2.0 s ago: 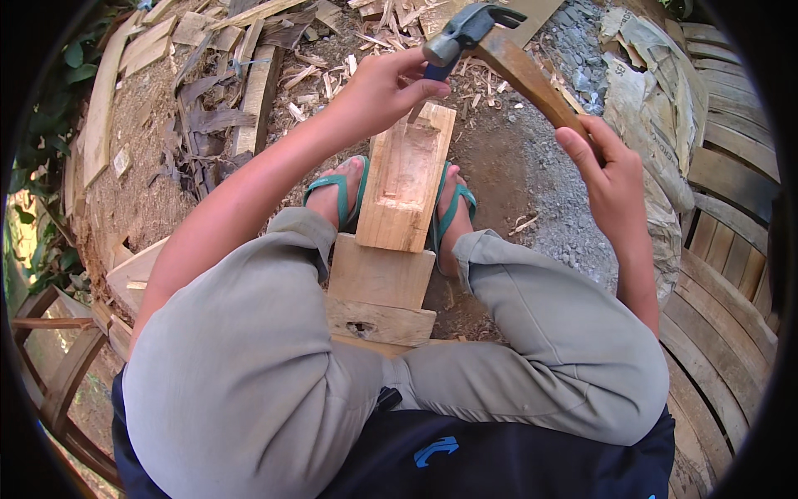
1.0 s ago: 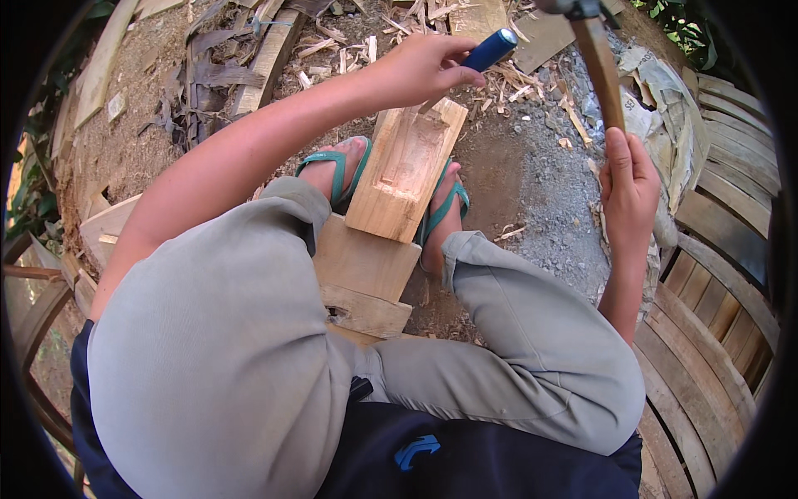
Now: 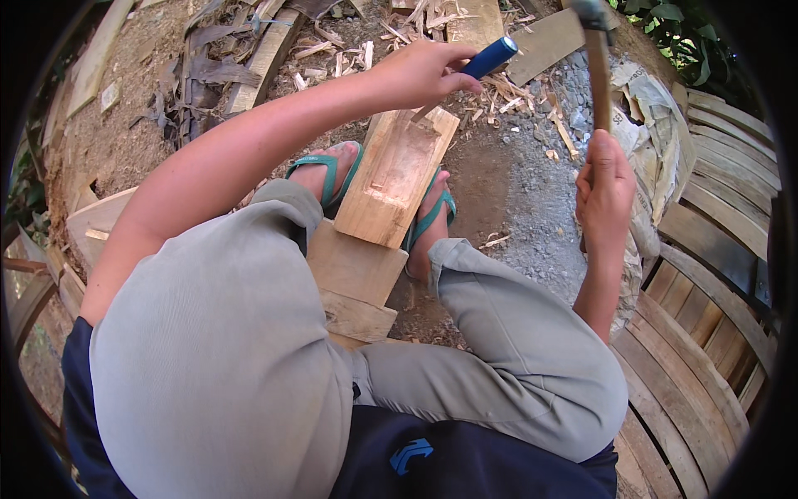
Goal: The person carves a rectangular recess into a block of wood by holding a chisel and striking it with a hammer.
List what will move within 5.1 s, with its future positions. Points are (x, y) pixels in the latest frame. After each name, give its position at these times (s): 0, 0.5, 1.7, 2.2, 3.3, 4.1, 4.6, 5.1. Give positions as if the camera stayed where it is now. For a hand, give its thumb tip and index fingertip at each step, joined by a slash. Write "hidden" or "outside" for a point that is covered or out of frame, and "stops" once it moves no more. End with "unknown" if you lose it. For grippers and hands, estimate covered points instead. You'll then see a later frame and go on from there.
blue-handled chisel: (465, 75) (464, 78) (466, 76) (454, 64) (461, 93) (463, 83) stops
claw hammer with wooden handle: (601, 94) (593, 100) (595, 94) (586, 99) (582, 104) (563, 105) (577, 96) (598, 80)
left hand: (480, 89)/(482, 67) (479, 88)/(480, 66) (481, 92)/(482, 61) (472, 72)/(467, 52) (473, 108)/(485, 75) (474, 96)/(484, 72) stops
right hand: (591, 136)/(574, 156) (595, 135)/(580, 160) (591, 131)/(579, 158) (616, 125)/(618, 168) (602, 142)/(595, 183) (590, 134)/(587, 174) (599, 128)/(592, 173) (597, 118)/(591, 168)

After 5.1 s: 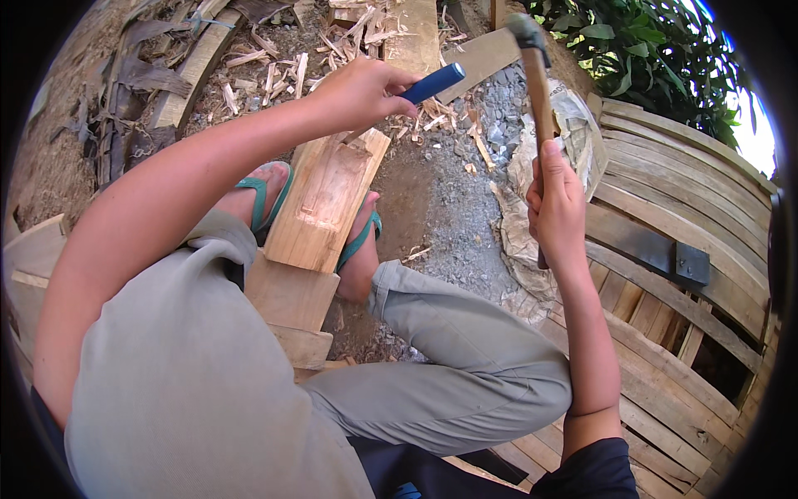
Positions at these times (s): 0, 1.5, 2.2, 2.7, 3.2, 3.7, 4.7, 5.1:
claw hammer with wooden handle: (542, 112) (560, 104) (496, 120) (496, 115) (531, 101) (494, 117) (520, 123) (510, 123)
left hand: (412, 115)/(423, 90) (413, 108)/(420, 87) (411, 109)/(416, 87) (408, 106)/(413, 83) (404, 102)/(408, 76) (402, 103)/(406, 79) (405, 127)/(430, 90) (405, 114)/(423, 84)
right hand: (538, 146)/(527, 189) (542, 137)/(532, 176) (514, 139)/(513, 179) (516, 136)/(513, 178) (525, 129)/(518, 171) (512, 136)/(511, 176) (527, 162)/(522, 199) (520, 155)/(513, 192)

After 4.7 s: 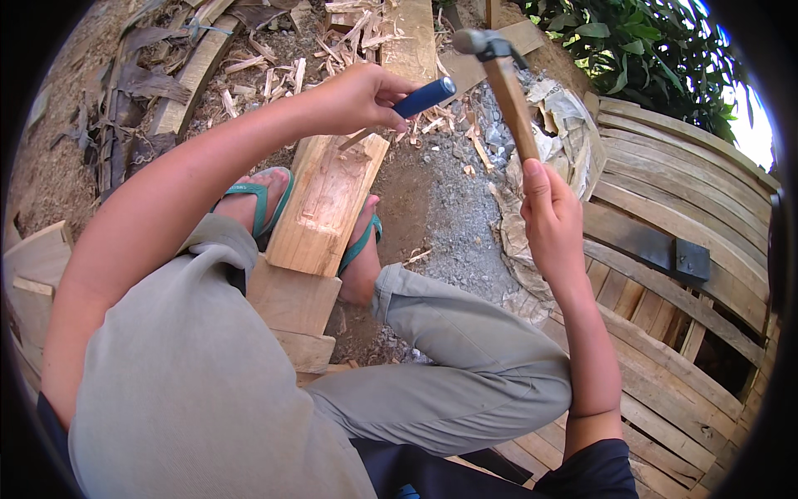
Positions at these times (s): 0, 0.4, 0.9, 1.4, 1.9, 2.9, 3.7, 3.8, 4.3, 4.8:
claw hammer with wooden handle: (519, 124) (509, 124) (522, 109) (519, 111) (492, 120) (504, 107) (520, 103) (485, 116) (481, 114) (525, 89)
left hand: (405, 130)/(428, 93) (404, 117)/(422, 86) (412, 119)/(430, 88) (409, 115)/(426, 89) (408, 113)/(422, 87) (402, 111)/(419, 86) (403, 112)/(416, 87) (401, 112)/(413, 87) (399, 112)/(411, 87) (396, 110)/(406, 84)
right hand: (526, 163)/(522, 200) (519, 156)/(513, 192) (525, 142)/(515, 184) (526, 142)/(518, 187) (509, 139)/(509, 183) (510, 130)/(508, 173) (513, 129)/(513, 170) (502, 133)/(506, 173) (502, 127)/(507, 168) (520, 117)/(520, 161)

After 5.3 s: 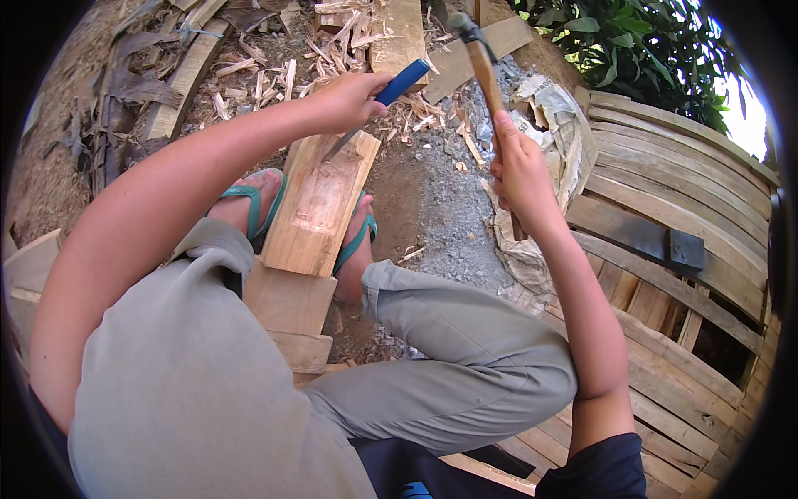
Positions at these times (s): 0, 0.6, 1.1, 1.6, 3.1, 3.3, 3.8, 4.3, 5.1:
blue-handled chisel: (375, 105) (371, 104) (369, 103) (370, 106) (363, 112) (362, 114) (363, 115) (365, 118) (356, 119)
claw hammer with wooden handle: (491, 92) (473, 101) (478, 91) (473, 88) (460, 110) (456, 107) (468, 92) (460, 95) (455, 99)
left hand: (385, 109)/(395, 83) (382, 108)/(389, 83) (374, 106)/(382, 81) (381, 110)/(384, 86) (374, 113)/(378, 86) (375, 113)/(376, 90) (373, 113)/(375, 89) (368, 118)/(372, 91) (365, 120)/(369, 95)
right hand: (492, 116)/(497, 159) (490, 114)/(495, 154) (478, 106)/(485, 145) (474, 101)/(485, 142) (474, 112)/(478, 153) (466, 109)/(475, 147) (468, 102)/(479, 141) (458, 106)/(467, 146) (464, 100)/(470, 136)

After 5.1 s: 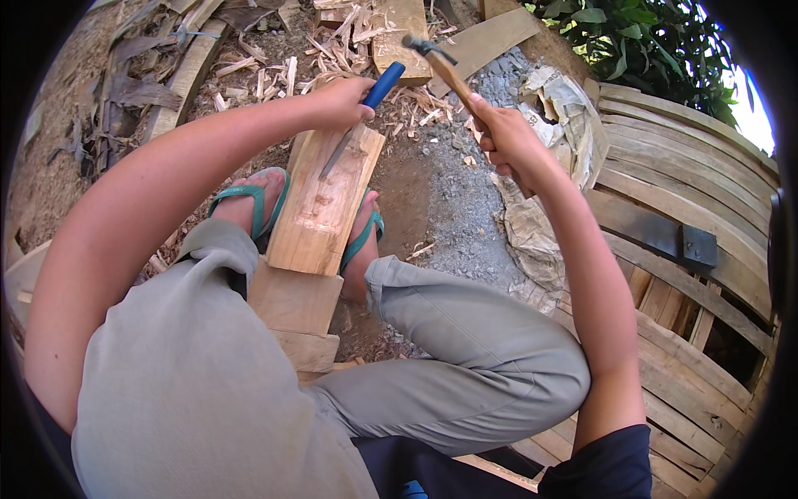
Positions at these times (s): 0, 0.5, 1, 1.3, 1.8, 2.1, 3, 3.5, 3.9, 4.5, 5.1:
blue-handled chisel: (363, 115) (365, 119) (364, 121) (364, 124) (366, 128) (362, 127) (353, 143) (374, 95) (384, 100) stops
claw hammer with wooden handle: (463, 92) (467, 87) (453, 98) (455, 106) (463, 86) (450, 107) (438, 115) (471, 105) (449, 151) (442, 145) (587, 121)
left hand: (372, 116)/(376, 89) (374, 119)/(377, 92) (371, 123)/(373, 91) (370, 126)/(374, 95) (371, 130)/(375, 97) (366, 131)/(369, 100) (361, 146)/(367, 109) (387, 100)/(400, 69) (399, 106)/(407, 77) (393, 108)/(411, 79) (391, 107)/(416, 77)
right hand: (472, 93)/(479, 130) (471, 92)/(478, 129) (464, 102)/(476, 138) (466, 102)/(477, 140) (461, 92)/(475, 130) (458, 106)/(478, 142) (445, 110)/(469, 145) (476, 112)/(481, 142) (448, 161)/(466, 172) (445, 157)/(463, 166) (600, 163)/(580, 193)

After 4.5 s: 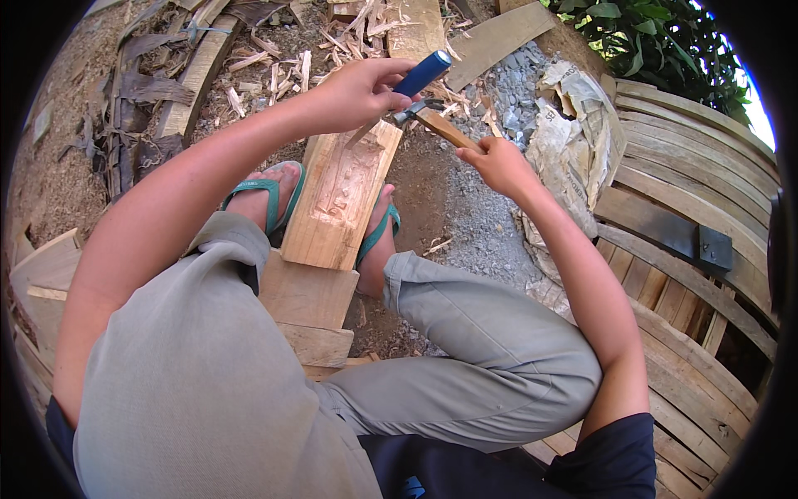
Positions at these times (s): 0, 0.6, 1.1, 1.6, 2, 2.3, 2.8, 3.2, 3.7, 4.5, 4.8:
claw hammer with wooden handle: (459, 140) (607, 115) (512, 138) (537, 102) (539, 88) (544, 82) (504, 107) (513, 98) (583, 65) (504, 118) (592, 74)
left hand: (408, 102)/(426, 73) (407, 101)/(431, 70) (410, 108)/(438, 80) (407, 98)/(426, 67) (406, 100)/(427, 71) (409, 99)/(426, 72) (411, 98)/(423, 73) (407, 96)/(418, 72) (409, 99)/(421, 75) (408, 98)/(412, 79) (404, 96)/(409, 73)
right hand: (462, 152)/(480, 161) (620, 159)/(600, 190) (524, 166)/(534, 204) (541, 140)/(541, 180) (533, 127)/(533, 164) (545, 109)/(542, 148) (523, 115)/(527, 157) (528, 116)/(533, 154) (596, 86)/(577, 118) (497, 169)/(503, 156) (558, 112)/(562, 96)

